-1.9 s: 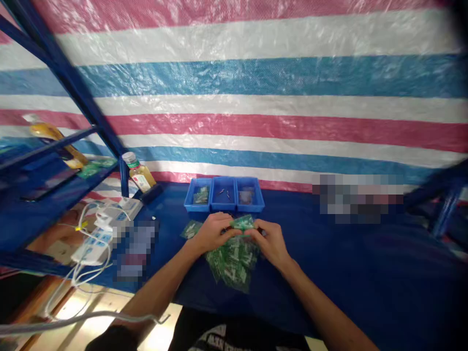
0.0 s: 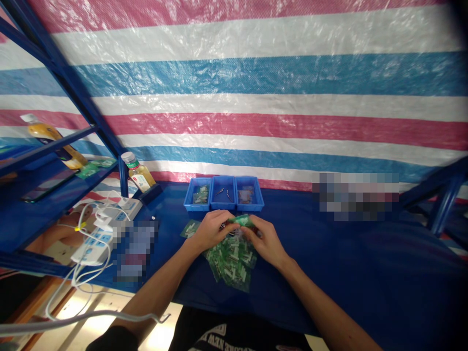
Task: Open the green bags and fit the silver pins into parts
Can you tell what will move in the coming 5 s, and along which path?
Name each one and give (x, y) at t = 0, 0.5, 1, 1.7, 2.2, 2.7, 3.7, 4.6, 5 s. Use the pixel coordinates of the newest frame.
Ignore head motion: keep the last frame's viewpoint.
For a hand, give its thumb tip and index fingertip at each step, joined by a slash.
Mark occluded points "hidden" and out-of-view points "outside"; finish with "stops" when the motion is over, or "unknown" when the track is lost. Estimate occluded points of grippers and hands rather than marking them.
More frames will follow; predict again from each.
small green plastic bag: (243, 221) (243, 221) (242, 222) (243, 225) (243, 223) (242, 223) (239, 220) (243, 210) (203, 185)
left hand: (238, 227)/(233, 227) (238, 226)/(231, 227) (239, 228)/(236, 225) (241, 231)/(237, 230) (240, 230)/(236, 231) (240, 230)/(236, 231) (240, 228)/(236, 229) (238, 223)/(241, 218) (200, 192)/(203, 185)
right hand: (243, 228)/(245, 233) (242, 229)/(246, 235) (244, 230)/(249, 239) (243, 229)/(243, 234) (242, 229)/(242, 227) (244, 226)/(246, 230) (243, 227)/(241, 225) (254, 218)/(249, 211) (253, 218)/(247, 217)

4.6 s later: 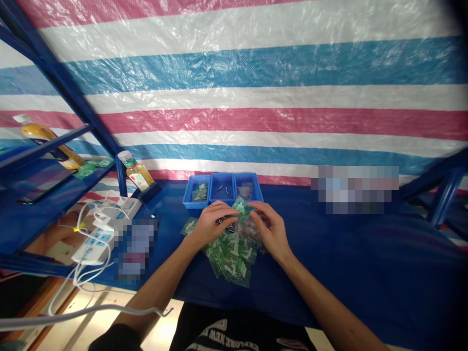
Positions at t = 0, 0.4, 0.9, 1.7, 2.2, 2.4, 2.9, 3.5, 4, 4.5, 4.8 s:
small green plastic bag: (242, 207) (202, 182) (196, 184) stops
left hand: (237, 220)/(240, 215) (198, 190)/(201, 183) (200, 195)/(199, 194) (213, 200)/(216, 194) (229, 215)/(236, 213) (231, 216)/(237, 214) (235, 223)/(239, 219) stops
right hand: (253, 214)/(248, 207) (253, 215)/(246, 214) (245, 220)/(239, 222) (236, 230)/(231, 225) (235, 227)/(234, 227) (236, 227)/(234, 228) (243, 221)/(241, 223) stops

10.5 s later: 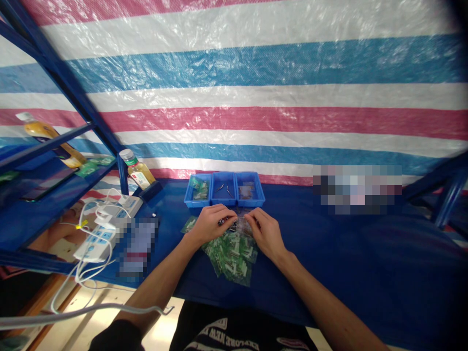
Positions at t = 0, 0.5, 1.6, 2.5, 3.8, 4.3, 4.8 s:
left hand: (236, 220)/(236, 218) (234, 216)/(234, 215) (233, 219)/(236, 218) (234, 220)/(238, 212) (240, 230)/(229, 228) (243, 231)/(238, 226) (240, 229)/(231, 230)
right hand: (248, 216)/(248, 225) (249, 215)/(248, 219) (230, 269)/(233, 244) (242, 231)/(239, 235) (246, 222)/(245, 228) (246, 222)/(246, 229) (242, 224)/(241, 230)

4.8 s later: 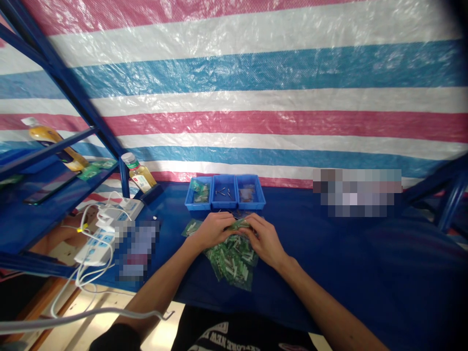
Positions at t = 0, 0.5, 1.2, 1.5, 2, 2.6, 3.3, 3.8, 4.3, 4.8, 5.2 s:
small green plastic bag: (240, 224) (242, 225) (243, 215) (241, 213) (240, 221) stops
left hand: (241, 232)/(232, 233) (235, 225)/(237, 225) (231, 216)/(235, 212) (231, 213)/(233, 207) (240, 224)/(237, 219) (239, 225)/(235, 227) (239, 226)/(237, 226) (238, 225)/(238, 223) (239, 229)/(240, 224) (238, 225)/(238, 223) (238, 225)/(234, 227)
right hand: (243, 227)/(242, 232) (243, 230)/(247, 218) (249, 225)/(241, 216) (248, 232)/(239, 219) (245, 224)/(243, 223) stops

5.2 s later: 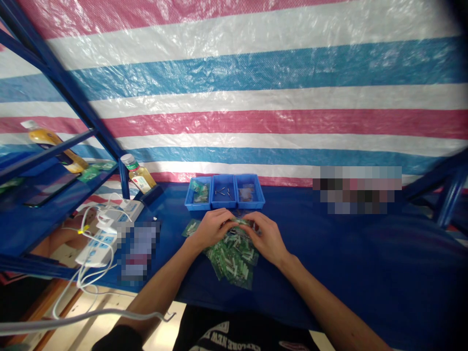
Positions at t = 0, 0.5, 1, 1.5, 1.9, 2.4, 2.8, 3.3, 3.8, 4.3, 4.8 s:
small green plastic bag: (241, 222) (239, 223) (240, 223) (238, 223) (238, 221) (238, 222) (239, 218) (242, 211) (238, 220) (240, 223) (240, 223)
left hand: (238, 224)/(234, 226) (239, 226)/(238, 223) (238, 225)/(235, 227) (241, 228)/(239, 225) (237, 224)/(237, 224) (238, 224)/(239, 223) (240, 225)/(241, 212) (233, 219)/(244, 214) (233, 218)/(235, 219) (238, 226)/(237, 227) (238, 224)/(236, 228)
right hand: (243, 226)/(242, 225) (246, 225)/(245, 229) (246, 223)/(246, 227) (246, 224)/(248, 229) (243, 226)/(242, 227) (243, 226)/(241, 227) (245, 225)/(245, 213) (248, 218)/(251, 219) (241, 230)/(242, 227) stops

